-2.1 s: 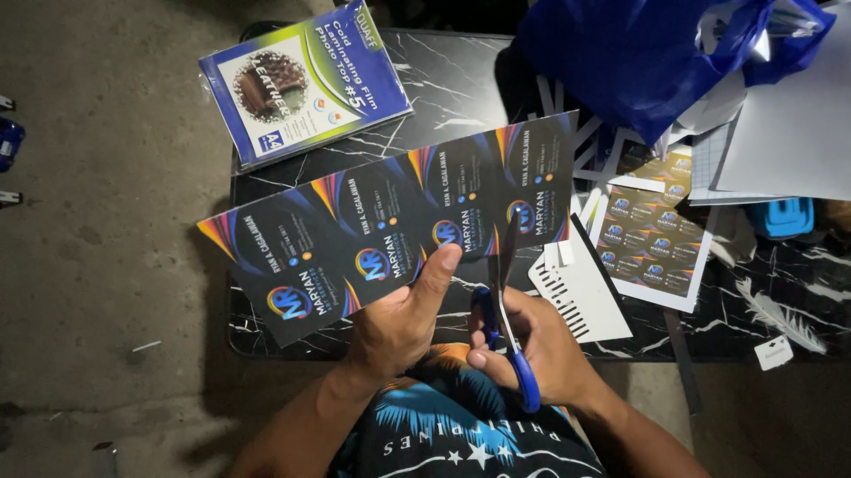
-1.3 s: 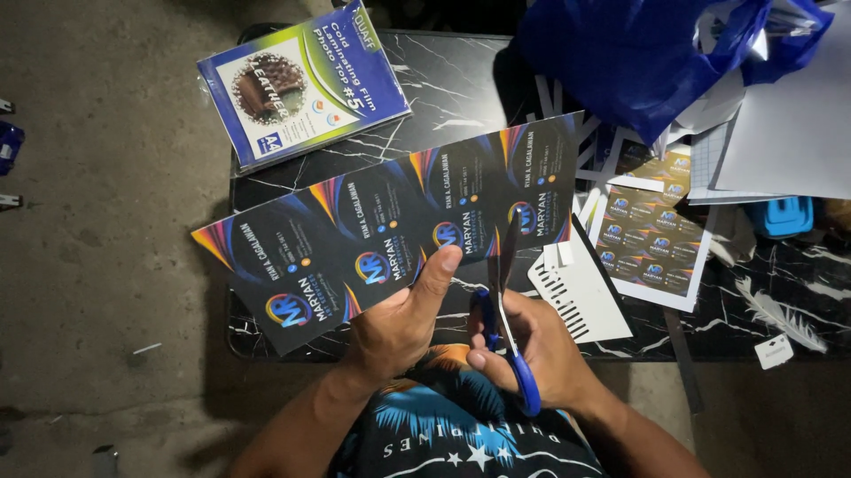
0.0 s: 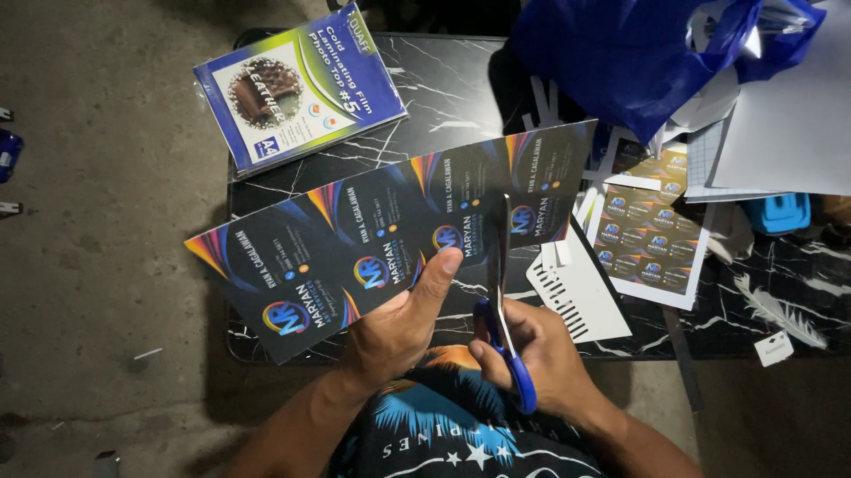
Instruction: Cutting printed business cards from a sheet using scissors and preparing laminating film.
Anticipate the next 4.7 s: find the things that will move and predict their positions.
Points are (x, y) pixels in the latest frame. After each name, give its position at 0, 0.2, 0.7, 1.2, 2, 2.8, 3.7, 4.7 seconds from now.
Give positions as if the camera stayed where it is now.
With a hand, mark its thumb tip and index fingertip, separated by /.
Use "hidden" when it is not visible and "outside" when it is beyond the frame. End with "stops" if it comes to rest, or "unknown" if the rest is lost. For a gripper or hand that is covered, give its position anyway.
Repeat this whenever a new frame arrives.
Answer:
blue-handled scissors: (500, 309) (502, 309) (507, 302) (506, 299) (517, 301) (520, 295) (467, 253) (486, 315)
printed business card strip: (399, 236) (402, 238) (413, 261) (414, 261) (422, 271) (424, 278) (400, 242) (434, 215)
left hand: (453, 264)/(452, 239) (453, 264)/(455, 243) (463, 282)/(468, 267) (464, 281)/(472, 269) (475, 297)/(479, 279) (476, 305)/(483, 285) (429, 256)/(428, 241) (441, 247)/(440, 232)
right hand: (474, 350)/(481, 343) (472, 353)/(479, 343) (479, 349)/(481, 334) (478, 347)/(486, 338) (485, 339)/(478, 306) (484, 336)/(476, 302) (447, 269)/(449, 279) (462, 359)/(471, 336)

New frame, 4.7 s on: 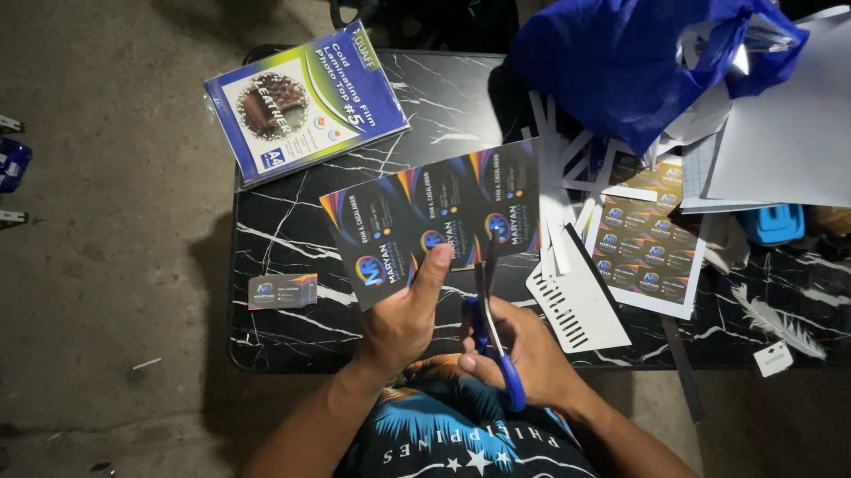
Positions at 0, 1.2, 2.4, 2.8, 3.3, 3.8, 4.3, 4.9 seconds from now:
blue-handled scissors: (487, 319) (488, 315) (499, 305) (501, 302) (510, 303) (515, 299) (517, 297) (488, 272)
printed business card strip: (436, 220) (441, 219) (459, 239) (461, 245) (469, 254) (474, 267) (479, 273) (457, 243)
left hand: (443, 251)/(442, 236) (451, 253)/(452, 238) (464, 274)/(468, 265) (467, 278)/(474, 270) (476, 288)/(483, 270) (478, 298)/(486, 285) (481, 303)/(487, 289) (461, 269)/(461, 257)
right hand: (463, 362)/(472, 339) (466, 353)/(474, 343) (472, 348)/(477, 336) (473, 350)/(482, 341) (479, 341)/(471, 311) (481, 340)/(475, 311) (483, 338)/(475, 309) (465, 301)/(461, 291)

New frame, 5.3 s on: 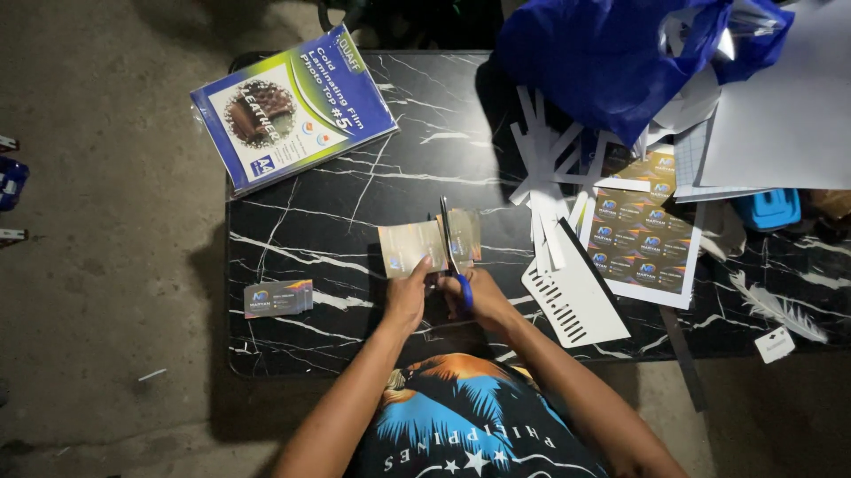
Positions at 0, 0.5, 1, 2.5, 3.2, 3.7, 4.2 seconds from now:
blue-handled scissors: (452, 262) (503, 234) (469, 314) (475, 303) (475, 314) (480, 312) (482, 310)
printed business card strip: (412, 247) (421, 230) (438, 202) (460, 202) (449, 216) (467, 231) (467, 232)
left hand: (427, 260)/(427, 250) (414, 251)/(414, 243) (426, 245)/(416, 213) (441, 249)/(434, 218) (421, 233)/(403, 177) (440, 247)/(426, 189) (441, 247)/(427, 191)
right hand: (441, 278)/(444, 289) (475, 264)/(477, 258) (451, 359)/(456, 332) (459, 350)/(467, 339) (461, 357)/(471, 353) stops

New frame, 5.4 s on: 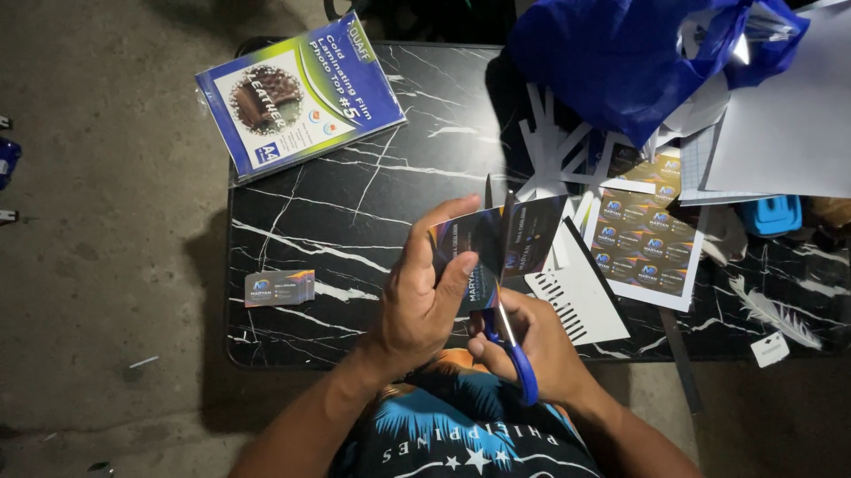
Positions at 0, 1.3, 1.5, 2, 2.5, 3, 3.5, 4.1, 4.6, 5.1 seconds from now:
blue-handled scissors: (499, 303) (512, 286) (512, 286) (470, 293) (507, 254) (499, 176) stops
printed business card strip: (495, 248) (484, 265) (482, 268) (440, 274) (411, 268) (429, 269) (410, 276) (390, 287) (408, 294) hidden
stack of business cards: hidden (459, 209) (459, 209) (459, 209) (459, 209) (459, 209) (469, 237) (455, 244) (434, 322) (426, 370)
left hand: (468, 260)/(463, 204) (482, 269)/(480, 214) (480, 265)/(480, 215) (433, 258)/(474, 205) (405, 254)/(422, 239) (424, 257)/(429, 249) (404, 264)/(407, 256) (374, 276)/(395, 259) (380, 265)/(431, 260) (389, 274)/(436, 266)
right hand: (471, 347)/(474, 329) (484, 333)/(475, 307) (484, 332)/(473, 308) (453, 325)/(444, 317) (490, 278)/(505, 271) (500, 202)/(516, 177) (462, 242)/(464, 203) (464, 245)/(467, 206) (440, 308)/(431, 257) (439, 345)/(401, 274)

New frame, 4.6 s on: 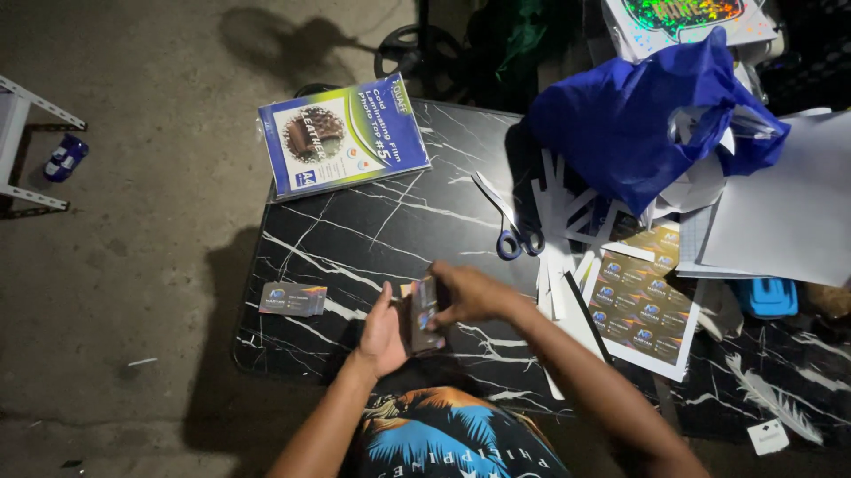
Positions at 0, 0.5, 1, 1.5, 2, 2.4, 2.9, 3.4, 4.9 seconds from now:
stack of business cards: (425, 315) (413, 346) (384, 363) (393, 352) (380, 358) (364, 346) (280, 379) (280, 414) (296, 323)
left hand: (386, 282)/(433, 286) (392, 291)/(436, 291) (379, 300)/(424, 292) (384, 299)/(421, 296) (378, 304)/(415, 300) (394, 338)/(415, 321) (381, 336)/(402, 318) (385, 350)/(411, 332) (324, 327)/(334, 328)
right hand: (435, 331)/(433, 283) (427, 366)/(403, 292) (416, 372)/(397, 320) (420, 366)/(400, 326) (409, 371)/(392, 317) (407, 357)/(410, 302) (385, 381)/(385, 331) (382, 390)/(387, 319) (375, 342)/(370, 320)

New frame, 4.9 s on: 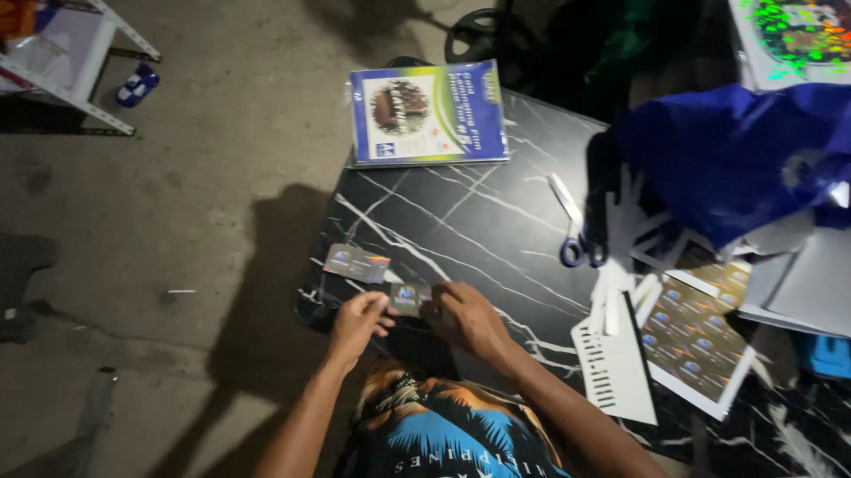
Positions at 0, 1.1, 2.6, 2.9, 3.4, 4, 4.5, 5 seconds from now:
stack of business cards: (410, 299) (357, 261) (456, 322) (464, 323) (467, 323) (500, 314) (510, 322) (516, 328)
left hand: (384, 299)/(391, 302) (347, 327)/(352, 321) (460, 305)/(465, 290) (474, 312)/(479, 294) (463, 293)/(462, 297) (458, 331)/(487, 303) (472, 326)/(467, 327) (475, 329)/(476, 327)
right hand: (436, 324)/(435, 302) (360, 282)/(368, 257) (452, 369)/(467, 289) (462, 364)/(478, 304) (463, 368)/(476, 313) (514, 355)/(530, 330) (550, 342)/(577, 305) (566, 345)/(583, 307)

